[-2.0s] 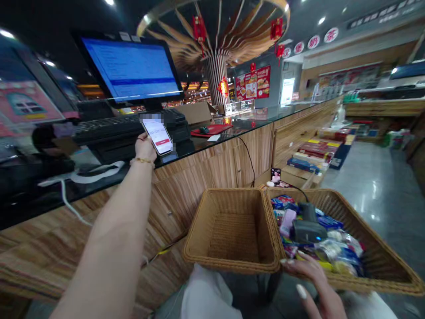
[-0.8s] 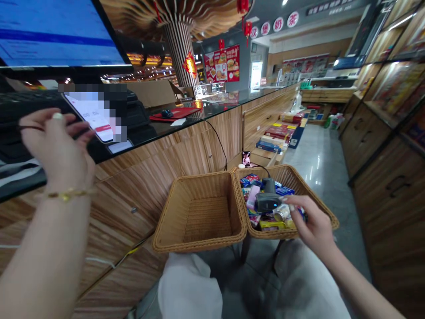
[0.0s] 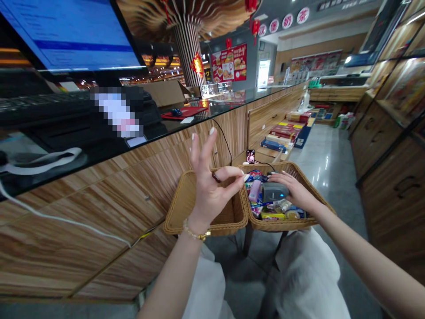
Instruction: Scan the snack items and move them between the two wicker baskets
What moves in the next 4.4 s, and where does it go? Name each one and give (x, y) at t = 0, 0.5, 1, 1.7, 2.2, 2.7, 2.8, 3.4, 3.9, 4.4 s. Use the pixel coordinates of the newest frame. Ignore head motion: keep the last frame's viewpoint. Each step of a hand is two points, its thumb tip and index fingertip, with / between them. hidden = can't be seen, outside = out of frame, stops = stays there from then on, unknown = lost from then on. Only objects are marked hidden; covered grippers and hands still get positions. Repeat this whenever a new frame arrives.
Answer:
gray barcode scanner: (274, 191) hidden hidden (292, 195) (296, 223) (262, 265) (264, 258) (265, 213) stops
lilac candy box: (254, 191) (254, 191) (254, 191) (255, 187) (235, 183) (243, 186) (246, 187) (249, 188) (248, 188) (245, 186)
left hand: (243, 174)/(236, 175) (233, 186)/(231, 190) (240, 196)/(239, 193) (256, 196)/(252, 192) (235, 186)/(232, 182) (237, 194)/(236, 184) (240, 194)/(240, 183) (240, 195)/(242, 185) (240, 194)/(242, 186) (236, 193)/(237, 184)

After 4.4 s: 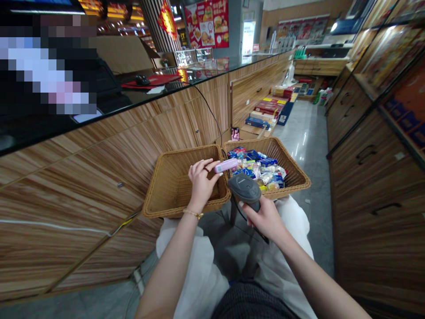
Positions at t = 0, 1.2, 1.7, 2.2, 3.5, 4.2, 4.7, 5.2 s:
gray barcode scanner: (245, 191) (250, 202) (283, 191) (285, 191) (277, 190) (269, 189) (247, 181) (245, 187)
lilac candy box: (226, 165) (186, 184) stops
dark blue gum pack: (243, 175) (243, 175) (243, 175) (244, 173) (247, 175) (240, 168) (230, 166) (229, 167)
left hand: (218, 173)/(219, 163) (221, 206)/(217, 204) (235, 184)/(234, 172) (240, 178)/(234, 176) (242, 180)/(241, 169) (231, 171)/(231, 168) (223, 168)/(222, 165) (222, 169)/(221, 166)
right hand: (242, 206)/(247, 209) (241, 214)/(236, 215) (269, 199)/(262, 201) (271, 197)/(264, 201) (265, 198)/(259, 200) (257, 198)/(255, 201) (239, 194)/(246, 200) (240, 201)/(245, 206)

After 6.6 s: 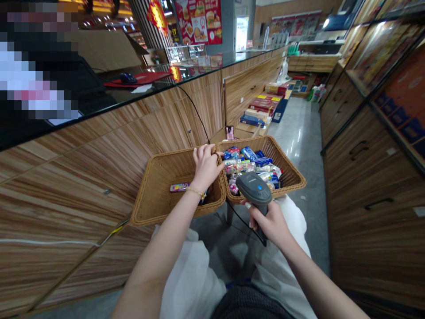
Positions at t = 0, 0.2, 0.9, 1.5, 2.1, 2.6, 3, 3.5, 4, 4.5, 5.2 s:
gray barcode scanner: (254, 191) (254, 190) (253, 189) (250, 190) (243, 192) (243, 191) (245, 192) (249, 193) (254, 194) stops
blue and red gum pack: (230, 154) (230, 154) (234, 151) (221, 166) (219, 167) (219, 168) (208, 164) (209, 174) (210, 185) stops
long clear candy tube: hidden hidden hidden hidden hidden (239, 168) (239, 168) (239, 168) (243, 168) (240, 164) (222, 167)
left hand: (224, 163)/(223, 156) (228, 158)/(227, 155) (231, 153)/(231, 151) (216, 171)/(215, 166) (213, 172)/(213, 166) (213, 172)/(213, 166) (205, 167)/(204, 162) (219, 169)/(217, 162) (250, 167)/(249, 164) (240, 161)/(239, 158) (208, 174)/(207, 171)

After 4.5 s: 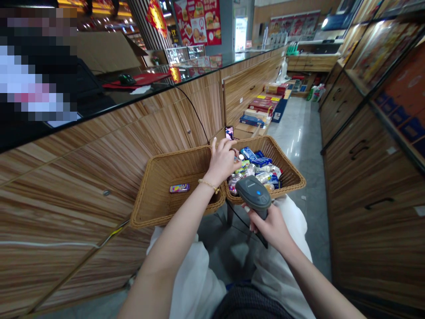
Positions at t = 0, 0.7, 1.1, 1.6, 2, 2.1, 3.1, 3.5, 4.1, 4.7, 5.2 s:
long clear candy tube: (239, 165) (221, 168) (217, 169) (217, 170) (217, 169) (217, 169) (212, 167) (185, 195) stops
small clear candy bottle: hidden hidden hidden hidden hidden hidden hidden (229, 164) (237, 163) (233, 163) (222, 171)
left hand: (239, 161)/(238, 159) (207, 175)/(206, 171) (202, 174)/(203, 171) (202, 175)/(203, 170) (202, 175)/(203, 169) (202, 175)/(203, 170) (198, 169)/(197, 166) (194, 167)/(189, 159) (233, 166)/(237, 160) (233, 165)/(233, 161) (216, 176)/(216, 167)

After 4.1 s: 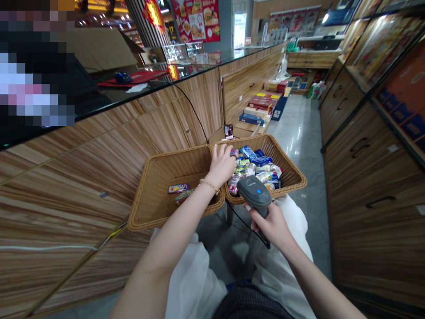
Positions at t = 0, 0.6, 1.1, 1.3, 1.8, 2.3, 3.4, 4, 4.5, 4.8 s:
small clear candy bottle: (236, 163) (233, 163) (221, 171) (221, 172) (221, 173) (220, 171) (191, 191) stops
small clear candy bottle with pink filling: (233, 184) (233, 184) (233, 184) (233, 184) (233, 184) (233, 184) (233, 184) (235, 186) (235, 183) (228, 177)
left hand: (233, 166)/(236, 159) (232, 165)/(233, 160) (215, 176)/(215, 167) (212, 178)/(212, 170) (211, 179)/(211, 171) (211, 177)/(210, 169) (233, 171)/(234, 163) (241, 178)/(237, 178) (238, 177)/(235, 175) (221, 175)/(218, 171)

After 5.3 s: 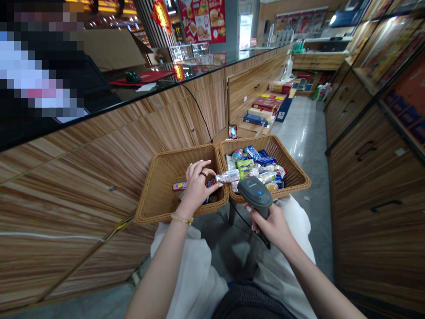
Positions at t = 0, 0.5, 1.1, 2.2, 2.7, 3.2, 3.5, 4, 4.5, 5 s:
gray barcode scanner: (256, 194) (251, 197) (251, 196) (258, 201) (260, 201) (259, 195) (252, 193) (241, 188) (242, 188) (246, 190)
small clear candy bottle with pink filling: (228, 177) (224, 175) (224, 174) (197, 193) (197, 193) hidden hidden hidden hidden hidden
small clear candy bottle with white label: hidden (253, 174) (253, 174) (253, 174) (252, 174) (238, 164) (222, 171) (221, 172) (221, 172) (204, 166)
left hand: (218, 182)/(214, 176) (215, 181)/(211, 175) (214, 180)/(211, 174) (241, 172)/(248, 163) (251, 168)/(256, 171) (230, 168)/(231, 162) (214, 173)/(217, 166) (212, 173)/(214, 167) (211, 173)/(214, 167) (205, 169)/(197, 161)
right hand: (248, 209)/(251, 214) (245, 212)/(247, 213) (245, 212)/(248, 215) (251, 217)/(254, 221) (253, 215)/(254, 218) (251, 210)/(254, 216) (245, 208)/(248, 212) (236, 203)/(240, 205) (236, 203)/(241, 206) (240, 204)/(245, 209)

